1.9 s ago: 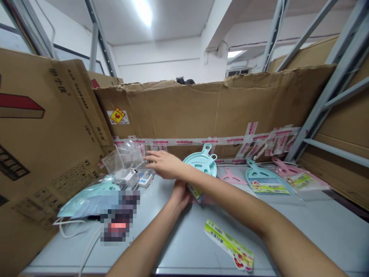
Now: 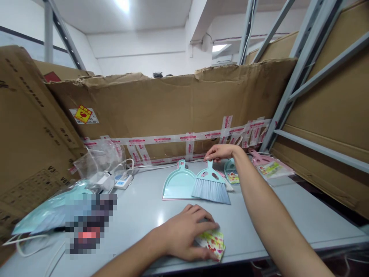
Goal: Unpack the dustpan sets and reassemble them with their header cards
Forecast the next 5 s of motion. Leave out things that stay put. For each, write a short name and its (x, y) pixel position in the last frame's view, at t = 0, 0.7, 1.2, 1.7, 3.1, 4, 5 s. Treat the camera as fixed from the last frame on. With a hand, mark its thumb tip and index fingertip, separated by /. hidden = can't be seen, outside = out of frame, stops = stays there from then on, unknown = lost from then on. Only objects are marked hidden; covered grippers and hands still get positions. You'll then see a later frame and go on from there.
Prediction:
teal dustpan: (232, 171) (232, 171) (232, 171) (237, 166) (173, 164) (162, 158) (170, 159)
teal brush with blue bristles: (232, 173) (232, 173) (232, 173) (236, 168) (171, 162) (159, 164) (165, 173)
green and yellow header card: (209, 241) (208, 236) (209, 233) (207, 228) (195, 228) stops
green and yellow header card: (234, 178) (234, 178) (234, 178) (239, 174) (156, 169) (151, 173) (151, 176)
clear plastic bag: (233, 175) (233, 175) (233, 175) (238, 169) (168, 162) (164, 156) (75, 155)
left hand: (213, 256)/(222, 229) (216, 264)/(221, 235) (218, 259)/(221, 229) (218, 245)/(220, 214) (171, 171)/(168, 171) (155, 165)/(157, 160) unknown
right hand: (205, 160)/(205, 162) (204, 164)/(204, 160) (224, 158)/(227, 153) (225, 154)/(227, 147) (190, 146)/(181, 145) (177, 141)/(180, 146) (102, 160)/(100, 163)

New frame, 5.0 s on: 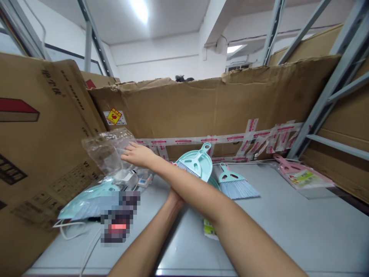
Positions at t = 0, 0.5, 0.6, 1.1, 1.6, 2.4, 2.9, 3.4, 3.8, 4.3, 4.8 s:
teal dustpan: (195, 160) (199, 160) (199, 166) (209, 169) (207, 181) (233, 190) stops
teal brush with blue bristles: (191, 174) (195, 179) (193, 170) (211, 177) (209, 190) (249, 179) (247, 182) stops
pink dustpan: (299, 174) (299, 174) (299, 174) (299, 174) (299, 174) (299, 174) (299, 174) (308, 173) (275, 162) (214, 160) (204, 155)
pink brush with white bristles: (300, 175) (300, 175) (300, 175) (300, 175) (300, 175) (300, 175) (300, 175) (310, 175) (276, 164) (212, 160) (202, 155)
green and yellow header card: (178, 176) (180, 177) (179, 176) (209, 203) (226, 223) (234, 233) (240, 232) (242, 229) (234, 225) stops
green and yellow header card: (303, 178) (303, 178) (303, 178) (303, 178) (303, 178) (303, 178) (303, 178) (307, 176) (279, 173) (204, 173) (193, 166)
clear plastic bag: (108, 152) (123, 160) stops
clear plastic bag: (306, 180) (306, 180) (306, 180) (306, 180) (306, 180) (306, 180) (306, 180) (313, 178) (278, 167) (211, 163) (199, 158)
right hand: (129, 158)/(127, 160) (165, 163)/(160, 165) (190, 142)/(188, 143) (202, 155)/(203, 154) (194, 171)/(197, 170) (220, 157)/(225, 160) (259, 159)/(261, 156) (277, 157)/(276, 156) (258, 141)/(261, 137) (214, 138)/(215, 139) (214, 135)/(213, 135)

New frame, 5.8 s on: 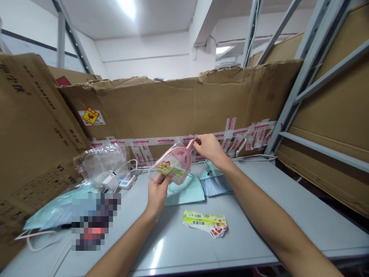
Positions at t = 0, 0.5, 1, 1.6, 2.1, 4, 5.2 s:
pink dustpan: (178, 162) (178, 162) (171, 159) (178, 153) (181, 155) (149, 159) (181, 189)
pink brush with white bristles: (175, 161) (176, 161) (169, 158) (175, 162) (176, 172) (156, 162) (182, 196)
green and yellow header card: (170, 170) (170, 170) (162, 166) (170, 176) (170, 182) (161, 185) (206, 224)
clear plastic bag: (173, 162) (174, 163) (167, 161) (180, 153) (181, 145) (94, 165) (99, 161)
left hand: (173, 173)/(173, 170) (173, 174)/(174, 171) (166, 167)/(164, 168) (170, 172)/(172, 165) (173, 174)/(176, 168) (160, 169)/(159, 165) (198, 234)/(200, 223)
right hand: (195, 142)/(193, 144) (194, 142)/(194, 144) (184, 144)/(184, 142) (191, 134)/(190, 137) (193, 128)/(193, 132) (130, 173)/(118, 163) (180, 168)/(179, 167)

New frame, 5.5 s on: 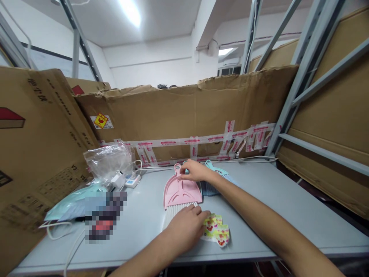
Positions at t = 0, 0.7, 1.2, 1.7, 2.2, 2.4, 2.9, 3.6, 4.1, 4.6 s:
teal brush with blue bristles: (212, 180) (212, 180) (212, 180) (212, 180) (212, 180) (212, 180) (212, 180) (211, 182) (210, 184) (251, 182)
pink dustpan: (182, 191) (182, 191) (182, 191) (182, 191) (182, 191) (182, 191) (182, 196) (187, 184) (188, 186) (191, 185)
pink brush with white bristles: (181, 199) (187, 190) (212, 182) (226, 195) (226, 195) (226, 195) (225, 200) (213, 183) (219, 182) (253, 180)
green and yellow header card: (212, 224) (215, 226) (216, 224) (222, 233) (223, 233) (217, 231) (202, 224) stops
left hand: (204, 227)/(210, 216) (212, 238)/(220, 225) (214, 243)/(221, 228) (216, 261)/(218, 228) (215, 256)/(221, 224) (208, 243)/(217, 224) (175, 182)/(174, 176) (184, 172)/(182, 166) (186, 173)/(184, 172) (189, 172)/(186, 170)
right hand: (179, 179)/(182, 176) (188, 165)/(183, 168) (213, 164)/(207, 165) (229, 251)/(212, 228) (230, 241)/(219, 240) (231, 230)/(216, 225) (218, 176)/(221, 170) (204, 162)/(205, 161) (211, 168)/(210, 165) (239, 166)/(236, 159)

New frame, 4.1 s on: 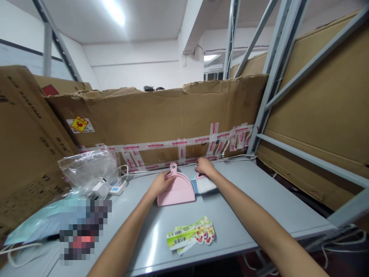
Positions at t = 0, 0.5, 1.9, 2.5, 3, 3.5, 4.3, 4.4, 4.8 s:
teal brush with blue bristles: (197, 185) (233, 180) (229, 176) stops
pink dustpan: (176, 189) (179, 187) (205, 180) (205, 180) (204, 182) (206, 185) (189, 192) (186, 191) (166, 186)
pink brush with white bristles: (205, 182) (235, 178) (233, 184) stops
left hand: (175, 176)/(173, 174) (177, 174)/(175, 173) (182, 189)/(184, 188) (173, 189)/(168, 198) (173, 188)/(166, 198) (172, 189)/(166, 198) (179, 185)/(182, 183) (177, 185)/(178, 182) (157, 182)/(159, 179)
right hand: (199, 169)/(198, 166) (224, 165)/(222, 159) (218, 156)/(217, 154) (192, 190)/(194, 193) (208, 168)/(210, 171) (207, 172)/(216, 173) (191, 175)/(205, 181) (194, 171)/(206, 178) (227, 153)/(232, 160)

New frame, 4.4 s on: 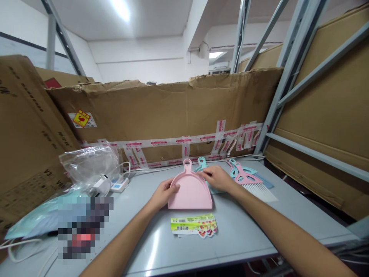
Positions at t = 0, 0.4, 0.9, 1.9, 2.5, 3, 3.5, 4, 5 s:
teal dustpan: (206, 171) (206, 171) (206, 171) (206, 171) (206, 171) (206, 182) (209, 185) (207, 183) (210, 180)
pink dustpan: (190, 191) (169, 185) (170, 191) (164, 189) (171, 190) (172, 190) (172, 191) (170, 184) (178, 187)
pink brush with white bristles: (251, 185) (251, 185) (246, 187) (195, 195) (164, 189) (167, 190) (167, 189) (165, 182) (173, 193)
left hand: (180, 184)/(182, 181) (160, 180)/(162, 178) (161, 178)/(162, 176) (189, 189)/(195, 186) (161, 177)/(161, 178) (162, 179)/(159, 179) (168, 179)/(165, 182) (162, 169)/(158, 171) (175, 180)/(175, 182)
right hand: (198, 170)/(211, 178) (234, 152)/(239, 160) (232, 164)/(237, 163) (197, 165)/(196, 167) (200, 171)/(197, 167) (206, 168)/(205, 165) (206, 172)/(206, 170) (204, 168)/(203, 159) (184, 190)/(179, 179)

